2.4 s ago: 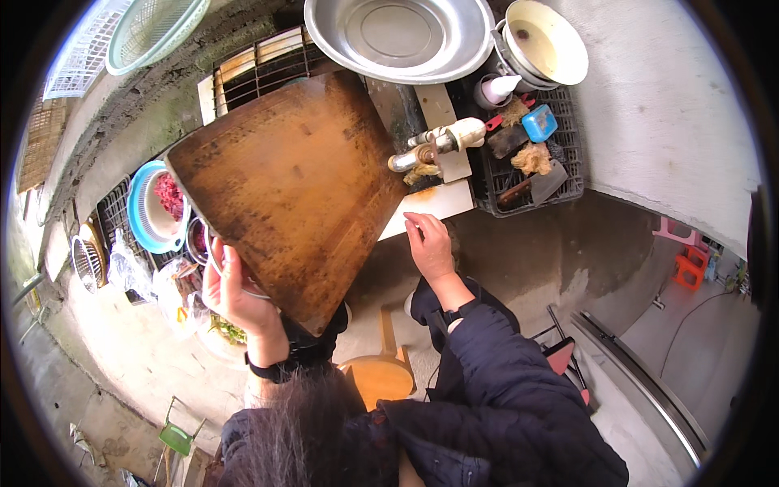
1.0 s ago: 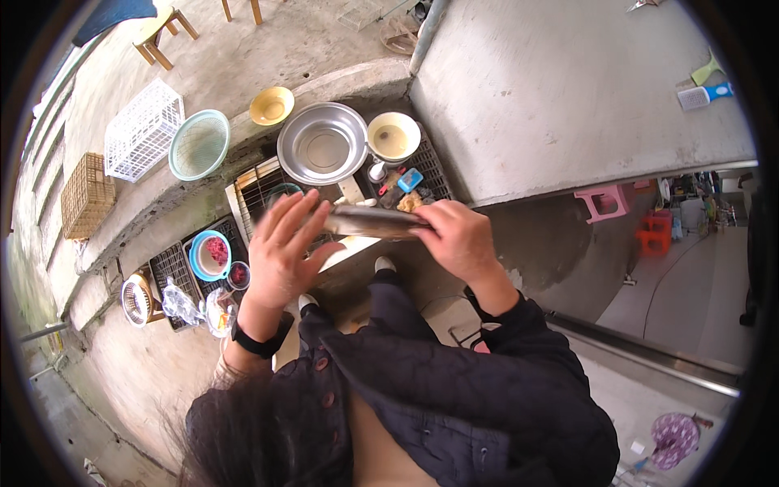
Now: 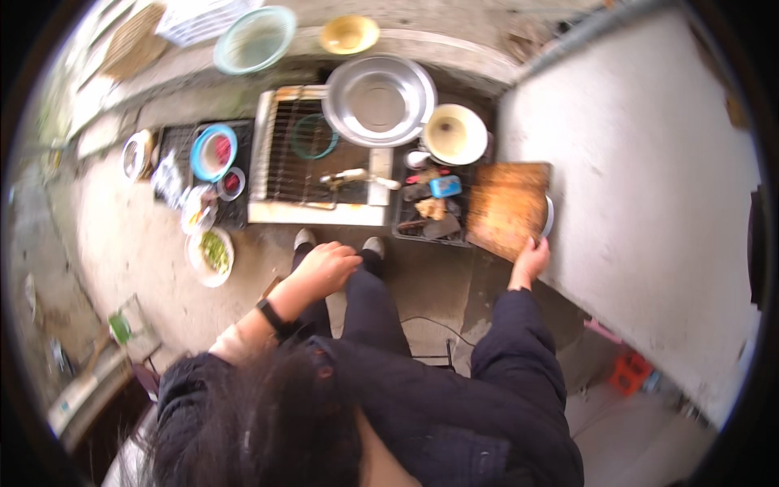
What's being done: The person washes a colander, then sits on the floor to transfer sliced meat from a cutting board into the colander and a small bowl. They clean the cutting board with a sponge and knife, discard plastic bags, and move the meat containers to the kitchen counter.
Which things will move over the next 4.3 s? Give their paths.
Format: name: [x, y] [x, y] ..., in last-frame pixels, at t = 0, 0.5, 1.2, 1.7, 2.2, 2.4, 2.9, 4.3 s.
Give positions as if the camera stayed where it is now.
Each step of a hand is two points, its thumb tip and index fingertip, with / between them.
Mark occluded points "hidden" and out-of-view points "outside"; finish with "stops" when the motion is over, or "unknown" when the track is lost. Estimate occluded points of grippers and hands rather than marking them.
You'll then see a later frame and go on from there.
plastic bag with orange packaging: [198, 209] [198, 209] [198, 209] [209, 211] [191, 208] [175, 219] [156, 206] [60, 216]
pale basin of chopped green vegetables: [211, 254] [211, 254] [211, 254] [211, 254] [202, 260] [173, 271] [142, 167] hidden
left hand: [353, 273]/[358, 263] [302, 273]/[303, 262] [209, 276]/[214, 276] [237, 276]/[247, 280] [217, 286]/[217, 286] [188, 302]/[188, 302] [136, 196]/[136, 198] [50, 233]/[47, 227]
right hand: [531, 238]/[542, 239] [415, 234]/[421, 225] [198, 242]/[190, 213] [210, 204]/[203, 197] [192, 210]/[192, 201] [179, 221]/[179, 212] [164, 213]/[168, 200] [51, 215]/[55, 222]

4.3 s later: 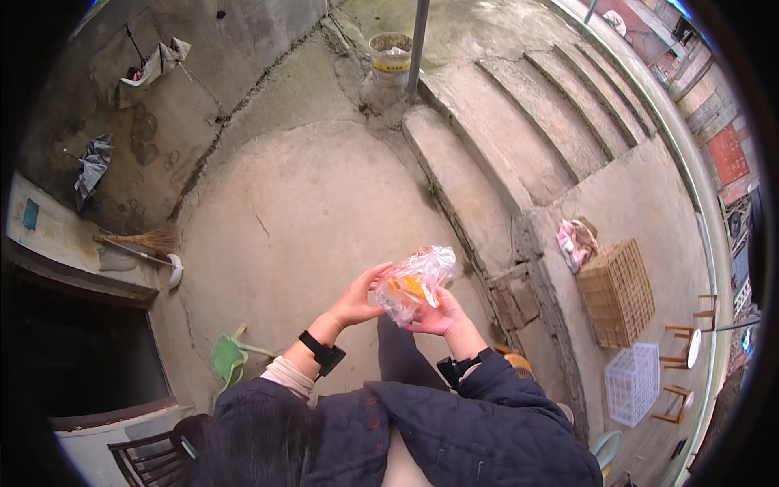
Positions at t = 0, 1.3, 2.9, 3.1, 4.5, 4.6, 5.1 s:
plastic bag with orange packaging: [414, 285] [395, 44] stops
large clear plastic bag: [498, 456] [498, 456] [498, 456] [498, 456] outside outside [551, 475]
small plastic-wrapped bundle: [494, 468] [494, 468] [494, 468] [494, 468] outside outside outside
left hand: [390, 304]/[393, 268] [402, 93]/[402, 99] [491, 455]/[500, 446] [496, 445]/[499, 429] [531, 451]/[529, 452] [537, 457]/[534, 460] [544, 452]/[561, 430]
right hand: [427, 280]/[405, 284] [427, 84]/[416, 90] outside [479, 485]/[475, 486] outside outside outside

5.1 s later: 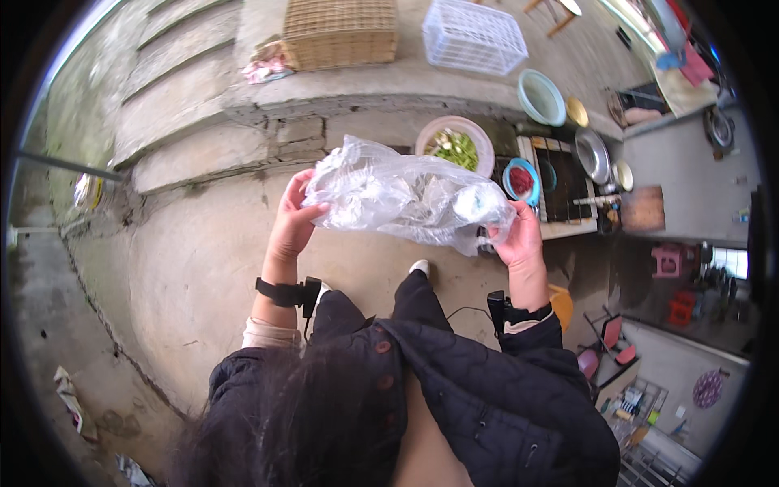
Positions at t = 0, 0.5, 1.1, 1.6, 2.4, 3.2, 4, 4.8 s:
large clear plastic bag: [404, 195] [153, 239] [96, 213] [67, 196] [86, 192] hidden hidden hidden
small plastic-wrapped bundle: [483, 203] [155, 244] [82, 171] [92, 164] [82, 175] [127, 229] [396, 390] [593, 395]
left hand: [322, 207]/[319, 171] [129, 261]/[151, 236] [92, 222]/[94, 220] [67, 204]/[66, 202] [88, 197]/[85, 202] [143, 205]/[157, 200] [405, 376]/[418, 368] [606, 365]/[602, 360]
right hand: [511, 200]/[498, 198] [167, 247]/[170, 244] [91, 165]/[92, 161] [97, 159]/[99, 155] [85, 170]/[87, 167] [136, 249]/[142, 249] [388, 404]/[397, 400] [590, 401]/[587, 399]

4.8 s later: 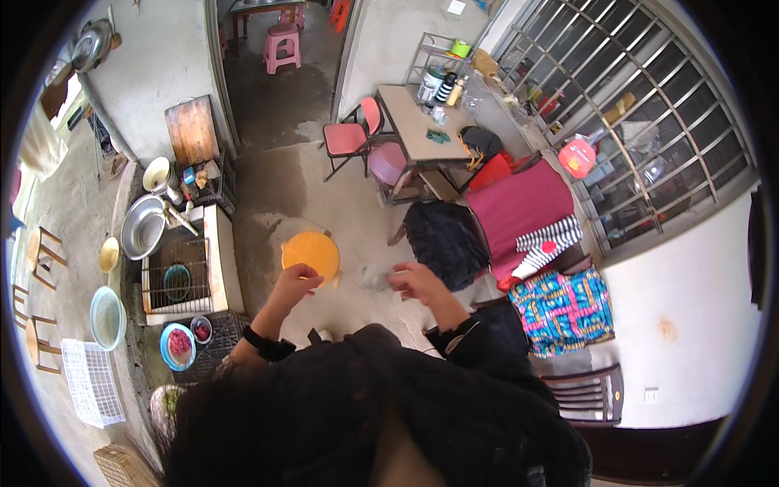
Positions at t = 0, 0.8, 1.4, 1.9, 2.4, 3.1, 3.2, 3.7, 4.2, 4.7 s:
small steel bowl with meat: [201, 330] [201, 330] [201, 330] [201, 330] [201, 330] [201, 330] [201, 330] [201, 330] [199, 320] [191, 290]
left hand: [321, 280]/[317, 282] [309, 263]/[299, 271] [186, 284]/[189, 289] [189, 241]/[192, 243] [183, 235]/[189, 234] [194, 290]/[194, 294] [203, 305]/[204, 307] [203, 357]/[204, 359] [189, 365]/[194, 362] [199, 352]/[196, 357]
right hand: [390, 276]/[391, 269] [299, 219]/[300, 224] [178, 213]/[182, 221] [170, 215]/[174, 221] [184, 223]/[186, 226] [164, 214]/[164, 212] [162, 213]/[163, 211] [203, 264]/[205, 264] [205, 308]/[205, 304] [202, 278]/[202, 278]

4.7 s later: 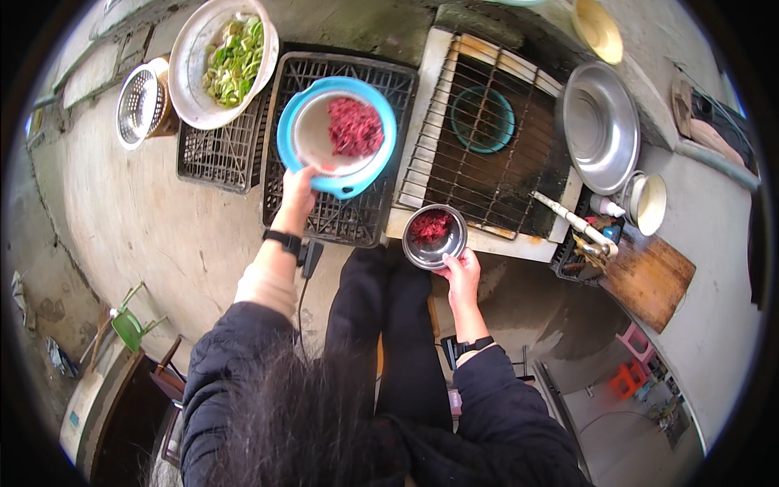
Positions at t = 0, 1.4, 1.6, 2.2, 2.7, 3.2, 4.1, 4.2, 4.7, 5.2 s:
blue colander with sliced meat: [337, 135] [616, 436] [608, 438] [614, 415] [634, 412] [651, 414] [641, 417] [641, 416] [642, 416] [650, 412]
small steel bowl with meat: [435, 236] outside outside [580, 478] [605, 459] [634, 447] [629, 440] [630, 439] [634, 435] [644, 427]
left hand: [318, 168]/[315, 148] [593, 442]/[603, 417] [597, 437]/[603, 419] [611, 406]/[610, 397] [635, 403]/[634, 401] [652, 408]/[652, 402] [646, 410]/[645, 406] [646, 410]/[645, 405] [645, 410]/[645, 407] [652, 408]/[653, 405]
right hand: [447, 253]/[448, 250] outside/[576, 481] outside/[567, 484] [563, 481]/[563, 476] [592, 461]/[590, 457] [623, 449]/[622, 448] [621, 441]/[620, 440] [623, 440]/[621, 439] [627, 437]/[626, 436] [638, 428]/[638, 426]

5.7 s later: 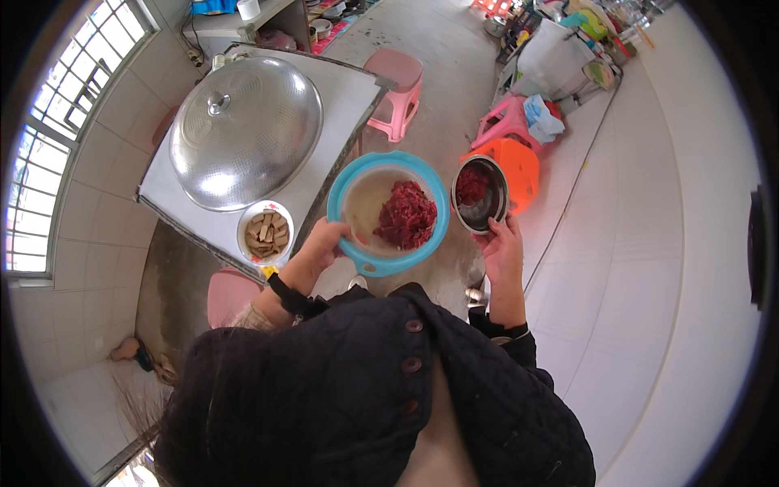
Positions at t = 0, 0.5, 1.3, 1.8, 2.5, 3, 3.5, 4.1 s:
blue colander with sliced meat: [388, 213] [370, 127] [361, 82] [387, 57] [451, 11] outside outside outside
small steel bowl with meat: [480, 195] [458, 88] [348, 66] [380, 56] [445, 9] outside outside outside
left hand: [350, 233]/[354, 222] [352, 155]/[352, 157] [343, 102]/[341, 98] [373, 69]/[371, 69] [440, 14]/[438, 16] outside outside outside
right hand: [495, 221]/[497, 206] [478, 104]/[477, 97] [368, 58]/[366, 56] [410, 26]/[408, 23] [475, 14]/[465, 15] outside outside outside

